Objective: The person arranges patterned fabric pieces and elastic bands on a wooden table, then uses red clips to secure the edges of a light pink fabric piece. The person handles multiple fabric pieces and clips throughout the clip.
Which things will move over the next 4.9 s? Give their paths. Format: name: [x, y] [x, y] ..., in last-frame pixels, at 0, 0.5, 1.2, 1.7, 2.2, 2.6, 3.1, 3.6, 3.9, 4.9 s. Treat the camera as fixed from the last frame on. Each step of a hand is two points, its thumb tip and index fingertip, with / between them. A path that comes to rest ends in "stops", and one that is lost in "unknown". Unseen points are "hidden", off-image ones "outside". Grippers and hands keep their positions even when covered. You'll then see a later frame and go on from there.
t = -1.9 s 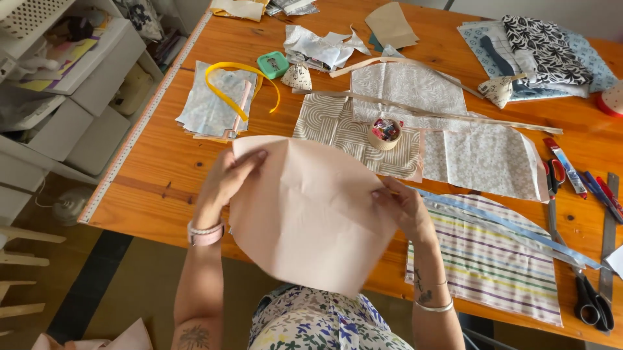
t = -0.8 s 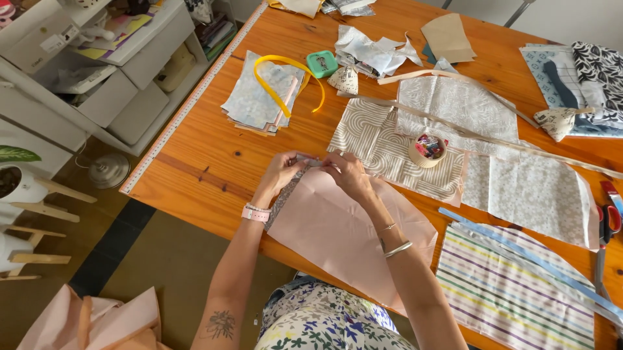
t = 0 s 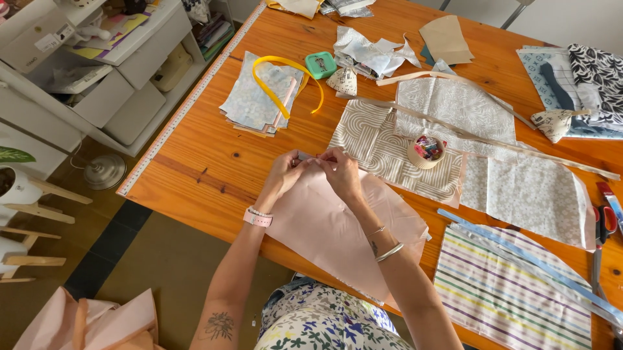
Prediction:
red sewing clip: hidden hidden hidden hidden hidden hidden [348, 172] [361, 174] [354, 170] [343, 176]
left hand: [313, 161]/[310, 162] [315, 161]/[316, 154] [312, 158]/[314, 152] [314, 157]/[317, 155] [313, 159]/[317, 157] [312, 160]/[317, 157] [333, 178]/[331, 156] [340, 177]/[337, 175] stops
right hand: [317, 161]/[320, 159] [319, 164]/[322, 158] [320, 162]/[322, 156] [319, 163]/[321, 148] [321, 149]/[321, 150] [317, 152]/[319, 152] [333, 176]/[334, 168] [344, 179]/[342, 166] [347, 176]/[343, 164] [339, 169]/[342, 159]

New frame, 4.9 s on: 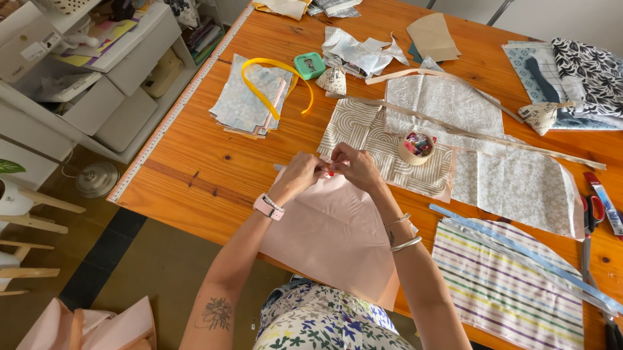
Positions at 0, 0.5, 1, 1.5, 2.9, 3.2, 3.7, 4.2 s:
light pink fabric piece: [329, 233] [329, 234] [331, 231] [331, 230] [326, 225] [326, 225] [327, 224] [321, 224]
red sewing clip: [331, 173] [317, 165] stops
left hand: [327, 177]/[326, 175] [334, 180]/[330, 162] [343, 178]/[341, 177] [341, 175]/[340, 175] [357, 183]/[357, 178] [357, 184]/[357, 178] [358, 182]/[357, 178] [354, 181]/[352, 173]
right hand: [329, 168]/[332, 158] [347, 182]/[344, 172] [347, 169]/[347, 169] [345, 166]/[347, 166] [363, 176]/[362, 169] [362, 175]/[362, 168] [364, 173]/[367, 165] [375, 189]/[374, 179]

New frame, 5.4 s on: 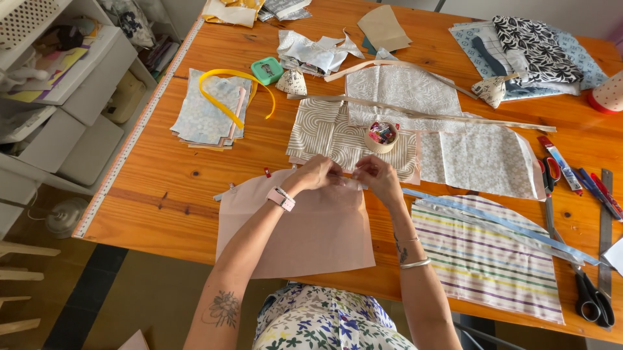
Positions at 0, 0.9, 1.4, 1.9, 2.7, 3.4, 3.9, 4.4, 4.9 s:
left hand: [342, 185]/[342, 183] [343, 183]/[340, 182] [344, 204]/[335, 173] [299, 201]/[281, 171] [305, 190]/[294, 164] [299, 191]/[276, 162] [334, 202]/[339, 180] [349, 218]/[350, 190] [349, 217]/[353, 200]
right hand: [355, 172]/[356, 164] [347, 172]/[351, 164] [355, 195]/[347, 174] [329, 206]/[335, 182] [305, 195]/[309, 175] [308, 207]/[331, 181] [347, 191]/[344, 179] [353, 184]/[354, 178] [349, 181]/[350, 171]

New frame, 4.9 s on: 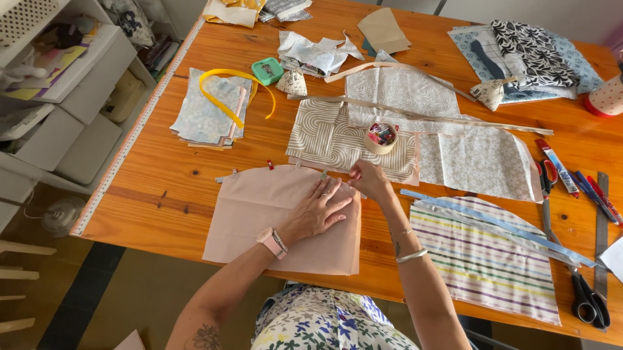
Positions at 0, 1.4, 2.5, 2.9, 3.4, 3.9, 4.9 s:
light pink fabric piece: [285, 221] [278, 223] [276, 227] [278, 228] [278, 226] [248, 215] [185, 198]
red sewing clip: [270, 164] [270, 164] [242, 154] [214, 165] [208, 159] [198, 149] [198, 149]
left hand: [347, 217]/[352, 200] [307, 194]/[303, 169] [279, 189]/[265, 170] [269, 192]/[250, 174] [270, 193]/[248, 170] [241, 187]/[221, 163] [338, 182]/[339, 160]
right hand: [347, 181]/[349, 172] [289, 157]/[289, 153] [251, 155]/[247, 151] [227, 170]/[226, 166] [230, 169]/[229, 164] [282, 205]/[276, 184] [381, 170]/[393, 151]

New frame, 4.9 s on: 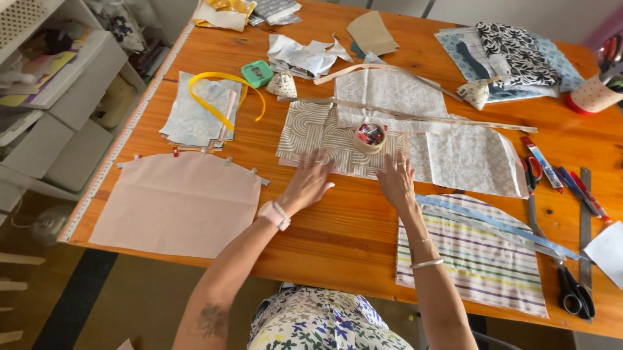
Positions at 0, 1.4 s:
beige arch-patterned fabric piece: [343, 139] [340, 191]
left hand: [332, 185]/[332, 162] [305, 161]/[298, 142]

